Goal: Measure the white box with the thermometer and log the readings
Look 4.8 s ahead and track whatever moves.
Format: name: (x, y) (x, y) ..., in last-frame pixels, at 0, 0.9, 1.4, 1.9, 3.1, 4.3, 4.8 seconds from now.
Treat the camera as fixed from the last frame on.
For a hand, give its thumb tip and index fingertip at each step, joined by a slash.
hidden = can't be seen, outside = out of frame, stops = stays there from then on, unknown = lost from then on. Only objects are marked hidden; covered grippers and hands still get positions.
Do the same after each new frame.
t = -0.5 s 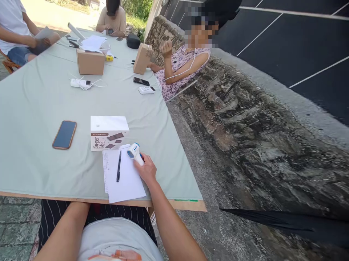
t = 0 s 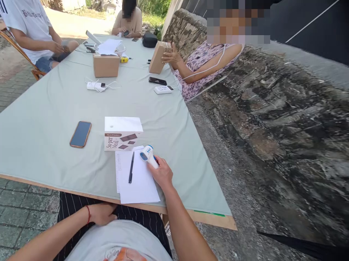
white Super Meal box: (123, 135) (123, 126) (125, 126) (125, 126) (122, 124) (127, 124) (129, 123)
white and blue infrared thermometer: (150, 157) (134, 145) (130, 145) (130, 144) (151, 156) (156, 164) (156, 164)
left hand: (116, 227)/(118, 222) (112, 133)/(111, 131) (115, 135)/(113, 131) (116, 136)/(113, 131) (115, 134)/(112, 127) (118, 136)/(115, 130) (119, 137)/(115, 129)
right hand: (150, 163)/(152, 156) (133, 151)/(132, 153) (128, 148)/(128, 153) (127, 146)/(128, 152) (150, 160)/(144, 161) (135, 162)/(137, 160) (138, 169)/(135, 162)

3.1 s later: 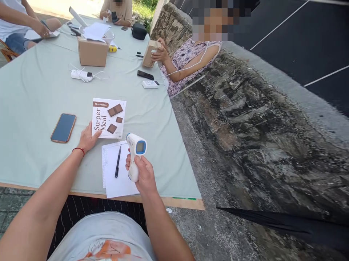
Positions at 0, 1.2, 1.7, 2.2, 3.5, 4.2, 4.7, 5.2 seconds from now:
white Super Meal box: (108, 119) (113, 119) stops
white and blue infrared thermometer: (136, 151) (141, 158) stops
black pen: (118, 162) (118, 164) (118, 167) (127, 171) (123, 170) stops
right hand: (135, 155)/(130, 157) (121, 157)/(123, 155) (124, 164)/(121, 157) (116, 167)/(116, 166) (113, 169)/(113, 171) stops

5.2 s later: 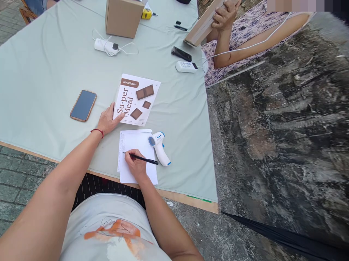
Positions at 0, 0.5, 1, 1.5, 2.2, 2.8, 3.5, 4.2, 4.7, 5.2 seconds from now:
white and blue infrared thermometer: (159, 147) (159, 147) (159, 147) (159, 147) (159, 147) (159, 147) (159, 147) (158, 143) (144, 125) (138, 124)
right hand: (127, 154)/(127, 156) (128, 153)/(127, 156) (127, 154)/(127, 156) (127, 154)/(127, 156) (129, 153)/(128, 156) (130, 153)/(129, 155) (132, 151)/(131, 153) (152, 148)/(160, 142) (141, 129)/(139, 134) (134, 126)/(132, 130)

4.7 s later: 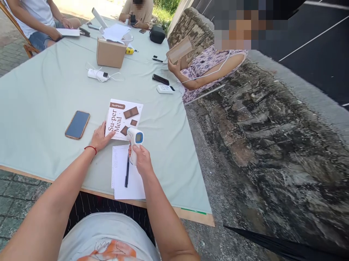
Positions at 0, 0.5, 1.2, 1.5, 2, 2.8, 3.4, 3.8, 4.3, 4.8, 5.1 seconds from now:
white and blue infrared thermometer: (135, 141) (129, 141) (129, 141) (136, 146) (154, 156) (147, 162) stops
black pen: (127, 172) (127, 172) (127, 172) (127, 172) (127, 172) (127, 172) (130, 164) (136, 175) (133, 176) stops
right hand: (133, 145)/(132, 149) (127, 143)/(125, 146) (125, 143)/(124, 147) (131, 149)/(130, 153) (144, 161)/(140, 160) (141, 160)/(140, 156) (132, 166)/(130, 167) (123, 171)/(123, 171) stops

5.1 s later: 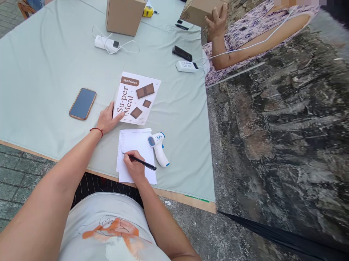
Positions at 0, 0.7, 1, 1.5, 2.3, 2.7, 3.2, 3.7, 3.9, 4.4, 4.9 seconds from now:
white and blue infrared thermometer: (159, 148) (159, 148) (159, 148) (159, 148) (159, 148) (159, 148) (157, 142) (154, 133) (143, 122) (141, 121) (139, 123)
right hand: (126, 155)/(126, 157) (127, 156)/(126, 157) (127, 156)/(126, 157) (128, 155)/(128, 157) (128, 155)/(128, 157) (134, 152)/(130, 150) (148, 149)/(150, 141) (147, 139)/(145, 140) (137, 128)/(135, 132) (135, 125)/(132, 128) (134, 126)/(132, 131)

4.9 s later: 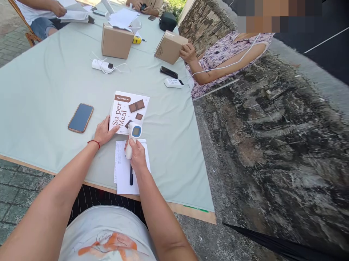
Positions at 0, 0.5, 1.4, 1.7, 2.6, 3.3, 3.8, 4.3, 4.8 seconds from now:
white and blue infrared thermometer: (134, 136) (147, 147) (151, 154) (152, 153) (153, 159) stops
black pen: (131, 174) (131, 174) (131, 174) (131, 174) (130, 168) (146, 179) (149, 173) (141, 174) (137, 174)
right hand: (130, 138)/(129, 142) (141, 151)/(138, 153) (147, 158)/(153, 153) (147, 158)/(153, 152) (133, 163)/(129, 154) (130, 165)/(128, 161) (131, 166)/(128, 165) (124, 166)/(123, 167) (122, 167)/(121, 168)

